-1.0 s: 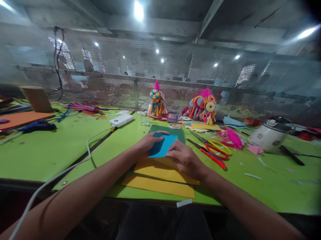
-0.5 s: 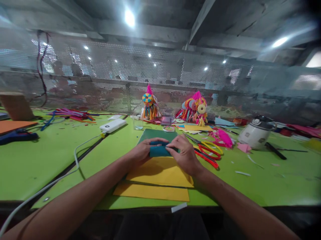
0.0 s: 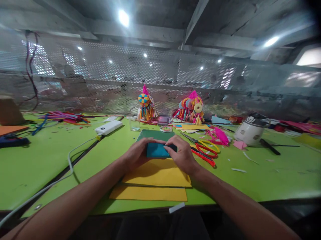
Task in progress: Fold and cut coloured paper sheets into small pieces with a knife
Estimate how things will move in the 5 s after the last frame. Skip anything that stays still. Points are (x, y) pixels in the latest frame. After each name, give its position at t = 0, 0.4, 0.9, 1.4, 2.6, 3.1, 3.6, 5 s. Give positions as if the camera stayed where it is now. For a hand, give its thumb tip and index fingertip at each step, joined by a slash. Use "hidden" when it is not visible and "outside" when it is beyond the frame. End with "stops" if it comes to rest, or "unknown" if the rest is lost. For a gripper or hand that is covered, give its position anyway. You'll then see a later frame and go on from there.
blue paper sheets: (158, 149) (158, 151) (160, 151) (162, 152) (161, 152) (162, 155) (161, 158) (162, 162)
left hand: (155, 138)/(163, 143) (163, 150)/(165, 145) (163, 148)/(165, 145) (163, 148)/(165, 146) (162, 149)/(159, 150) (162, 150)/(158, 153) (159, 151)/(158, 155) (158, 160)/(160, 166)
right hand: (165, 146)/(165, 147) (165, 147)/(165, 148) (165, 146)/(166, 146) (164, 148)/(164, 145) (164, 149)/(165, 151) (164, 150)/(164, 151) (163, 153)/(164, 154) (165, 155)/(162, 156)

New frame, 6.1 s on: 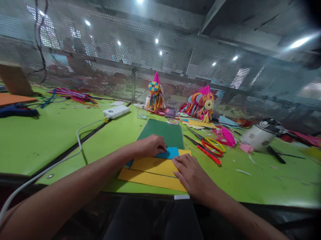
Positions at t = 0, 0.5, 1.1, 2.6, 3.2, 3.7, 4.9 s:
red-handled knife: (206, 151) (206, 151) (206, 151) (206, 151) (206, 151) (206, 151) (201, 144)
left hand: (164, 152)/(166, 153) (164, 155)/(165, 154) (161, 152)/(165, 152) (160, 153)/(164, 152) (159, 152)/(166, 152) (159, 152)/(165, 152) (165, 154)/(166, 146)
right hand: (175, 171)/(170, 162) (174, 169)/(170, 160) (161, 167)/(160, 161) (164, 165)/(165, 164) (173, 163)/(175, 163) (164, 166)/(165, 161) (203, 149)/(205, 149)

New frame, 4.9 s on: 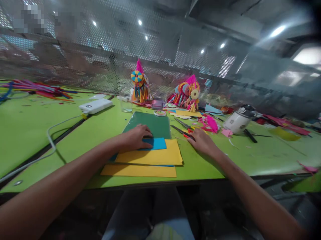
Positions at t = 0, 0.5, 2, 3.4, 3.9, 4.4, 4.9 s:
red-handled knife: (187, 135) (187, 132) (188, 136) (181, 144) (181, 145) (178, 145) (178, 149)
left hand: (151, 148)/(152, 139) (150, 148)/(151, 141) (147, 147)/(149, 146) (149, 149)/(158, 142) (152, 147)/(160, 143) (152, 147)/(158, 146) (152, 148)/(158, 146)
right hand: (188, 139)/(190, 139) (189, 136)/(190, 134) (191, 141)/(188, 138) (192, 149)/(186, 143) (190, 151)/(184, 145) (183, 149)/(177, 145) (184, 154)/(179, 149)

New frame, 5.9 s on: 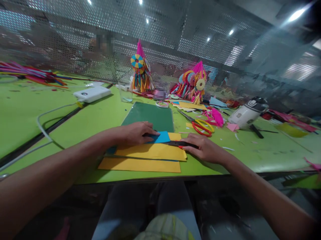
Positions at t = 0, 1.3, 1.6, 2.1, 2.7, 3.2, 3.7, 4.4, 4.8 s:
red-handled knife: (181, 144) (186, 141) (185, 141) (183, 140) (182, 145) (177, 148) (178, 152) (185, 111) (185, 111)
left hand: (153, 140)/(160, 136) (159, 148)/(163, 142) (158, 143)/(162, 143) (153, 140)/(159, 140) (154, 139)/(160, 142) (152, 139)/(160, 142) (153, 140)/(160, 142) (154, 145)/(152, 145) (151, 136)/(150, 140)
right hand: (184, 148)/(178, 143) (190, 146)/(183, 141) (191, 145)/(183, 141) (184, 145)/(177, 141) (184, 149)/(177, 146) (181, 153)/(174, 149) (186, 157)/(177, 151) (175, 147)/(170, 139) (169, 132)/(168, 133)

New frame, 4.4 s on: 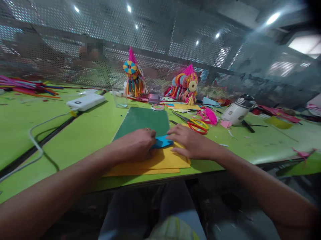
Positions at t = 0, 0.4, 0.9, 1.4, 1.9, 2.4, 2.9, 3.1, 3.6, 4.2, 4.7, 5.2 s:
blue paper sheets: (161, 142) (156, 135) (158, 136) (159, 135) (161, 135) (161, 133) (158, 131) (158, 132) (160, 134) stops
left hand: (153, 149)/(151, 149) (149, 140)/(149, 144) (146, 142)/(148, 143) (150, 134)/(149, 138) (151, 132)/(151, 137) (151, 131)/(151, 136) (149, 131)/(149, 133) (150, 131)/(150, 133) (153, 134)/(153, 137) (155, 134)/(155, 140) stops
right hand: (173, 148)/(168, 142) (166, 135)/(165, 135) (171, 134)/(170, 134) (172, 133)/(174, 137) (173, 130)/(174, 134) (172, 129)/(172, 130) (177, 136)/(168, 123) (173, 138)/(166, 123) (174, 131)/(166, 121) (171, 135)/(163, 123) (173, 134)/(165, 124) (171, 135)/(165, 134)

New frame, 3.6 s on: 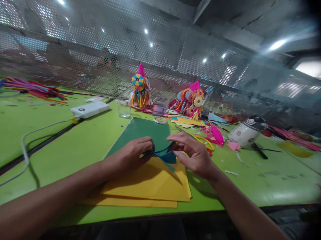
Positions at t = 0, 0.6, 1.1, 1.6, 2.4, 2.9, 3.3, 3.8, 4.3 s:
blue paper sheets: (160, 154) (161, 158) (160, 156) (160, 156) (159, 157) (160, 157) (158, 152) (159, 148) (159, 147)
red-handled knife: (184, 135) (184, 135) (184, 135) (184, 135) (184, 135) (184, 135) (184, 135) (184, 135) (196, 152)
left hand: (152, 152)/(151, 156) (154, 154)/(153, 160) (155, 153)/(153, 161) (153, 154)/(152, 161) (154, 154)/(152, 161) (156, 155)/(151, 162) (152, 149)/(149, 154) (151, 146)/(149, 150) (150, 145)/(150, 148)
right hand: (175, 153)/(168, 141) (172, 158)/(164, 145) (174, 157)/(165, 147) (172, 158)/(165, 158) (166, 163)/(155, 162) (167, 161)/(163, 164) (172, 167)/(170, 153) (189, 132)/(190, 140) (197, 149)/(196, 149)

